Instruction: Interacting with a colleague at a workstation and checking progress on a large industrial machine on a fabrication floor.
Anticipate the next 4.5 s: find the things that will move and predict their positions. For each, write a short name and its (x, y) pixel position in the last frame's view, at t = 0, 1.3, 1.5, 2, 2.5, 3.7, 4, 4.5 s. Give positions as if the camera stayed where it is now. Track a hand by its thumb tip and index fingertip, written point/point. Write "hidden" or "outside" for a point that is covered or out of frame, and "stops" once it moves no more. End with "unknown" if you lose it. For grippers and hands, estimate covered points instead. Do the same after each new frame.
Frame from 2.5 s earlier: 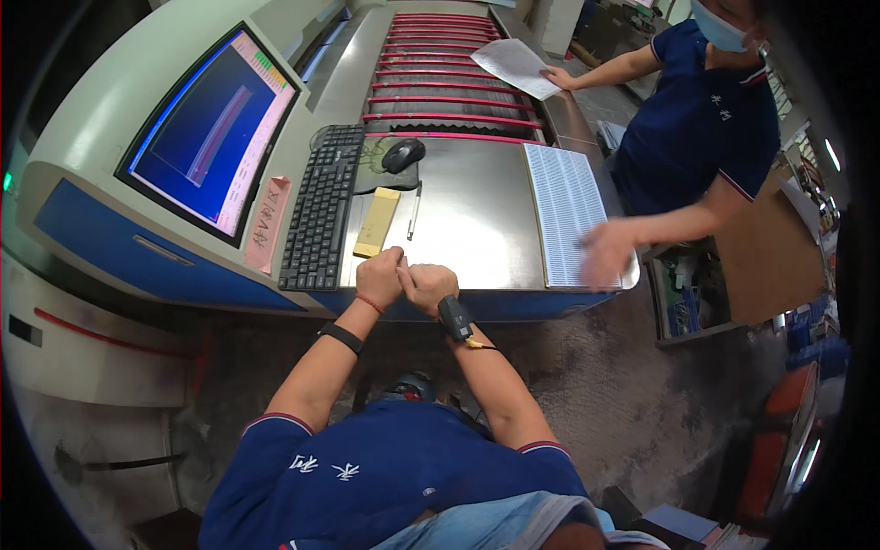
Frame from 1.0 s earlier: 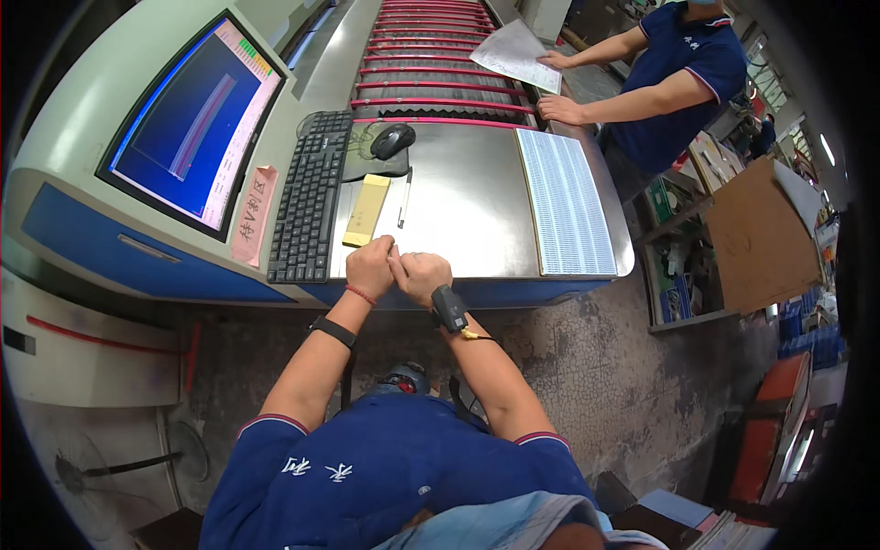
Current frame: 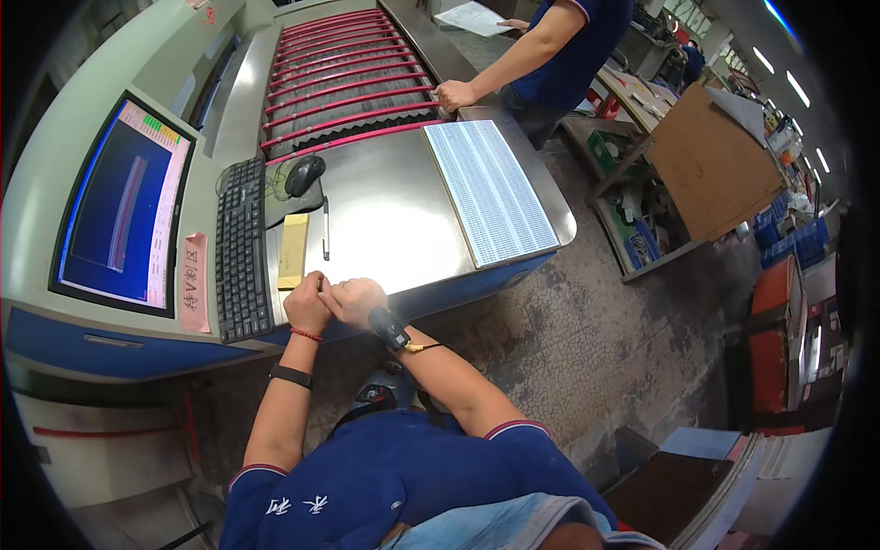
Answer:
gold smartphone: (291, 252) (291, 252) (291, 252) (291, 252) (295, 251) (342, 259) stops
white pen with black tip: (326, 230) (326, 230) (326, 230) (326, 230) hidden (408, 243) (409, 249) (415, 255)
left hand: (325, 278)/(322, 277) (333, 283)/(328, 278) (334, 283)/(327, 278) (332, 287)/(324, 278) (309, 288)/(281, 267) (340, 286)/(320, 263) (344, 287)/(327, 264) (346, 273)/(329, 254)
right hand: (323, 293)/(338, 297) (329, 292)/(347, 300) (328, 292)/(346, 300) (352, 262)/(356, 258) (337, 262)/(329, 253) (404, 250)/(407, 247) stops

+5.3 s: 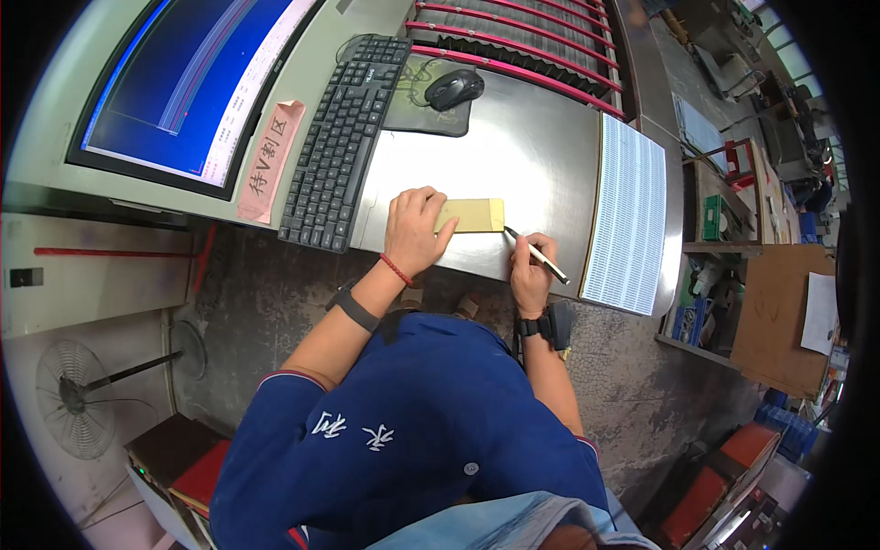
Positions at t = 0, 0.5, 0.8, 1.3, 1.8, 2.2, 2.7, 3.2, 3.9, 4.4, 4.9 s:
gold smartphone: (465, 216) (465, 216) (465, 216) (465, 216) (468, 215) (445, 197) (439, 184) (431, 188) (430, 200) stops
white pen with black tip: (536, 254) (538, 254) (536, 256) (543, 253) (565, 253) (555, 261) (552, 258) (552, 259) (498, 262) (481, 265) (473, 259)
small dark oblong gadget: (509, 241) (509, 241) (509, 241) (509, 241) (509, 241) hidden hidden hidden hidden (523, 251) (522, 252)
right hand: (521, 239)/(525, 242) (523, 240)/(528, 242) (521, 240)/(525, 244) (527, 241)/(527, 241) (525, 245)/(534, 222) (507, 235)/(506, 219) (474, 233)/(471, 217) (494, 220)/(498, 207) (504, 237)/(506, 216) (511, 238)/(515, 219) (512, 236)/(520, 214)

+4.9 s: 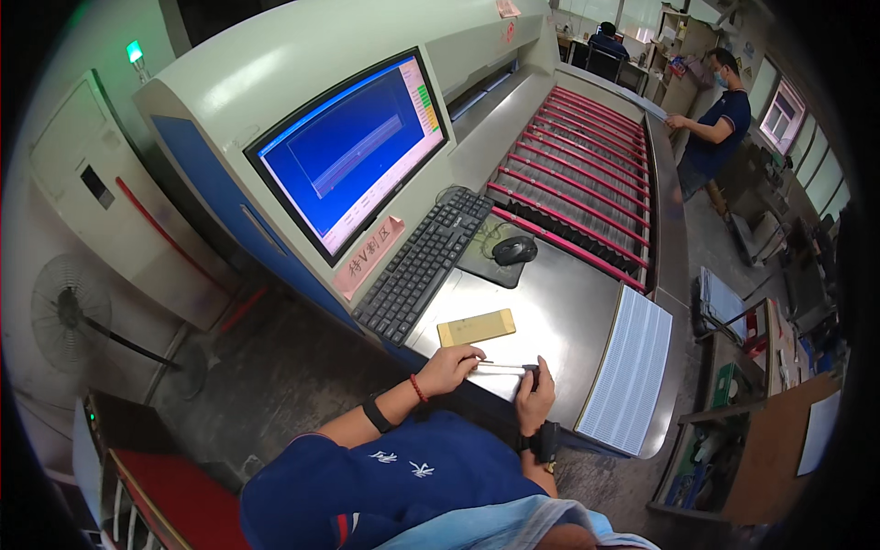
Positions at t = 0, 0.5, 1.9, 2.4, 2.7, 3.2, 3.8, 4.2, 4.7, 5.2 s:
gold smartphone: (476, 327) (476, 327) (483, 327) (485, 327) (483, 319) (471, 309) (472, 309) (465, 307) (458, 314) (458, 314)
white pen with black tip: (500, 366) (478, 312) (485, 307) stops
small dark oblong gadget: (535, 377) (531, 379) (525, 380) (524, 380) (523, 379) (523, 380) (523, 382) (521, 379) (516, 378) hidden
left hand: (476, 361)/(483, 358) (443, 325)/(444, 319) (474, 345)/(462, 297) (475, 344)/(463, 318) (472, 338)/(459, 314) (463, 327)/(445, 305) (460, 328)/(447, 309) (459, 327)/(442, 310) (509, 385)/(520, 359) (512, 376)/(520, 344)
right hand: (529, 375)/(540, 358) (525, 379)/(538, 362) (522, 377)/(527, 368) (521, 377)/(524, 370) (521, 374)/(524, 369) (519, 375)/(522, 370) (521, 374)/(521, 373) (517, 375)/(520, 371) (517, 377)/(518, 374) (509, 385)/(512, 375)

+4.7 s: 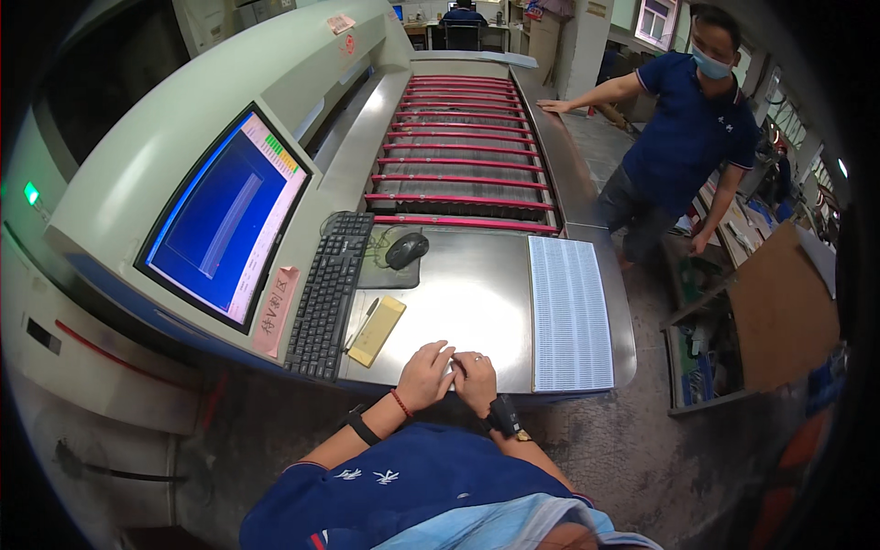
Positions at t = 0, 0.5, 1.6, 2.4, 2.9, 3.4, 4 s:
right hand: (457, 364)/(457, 361) (454, 375)/(451, 365) (448, 381)/(457, 381) (447, 379)/(456, 380) stops

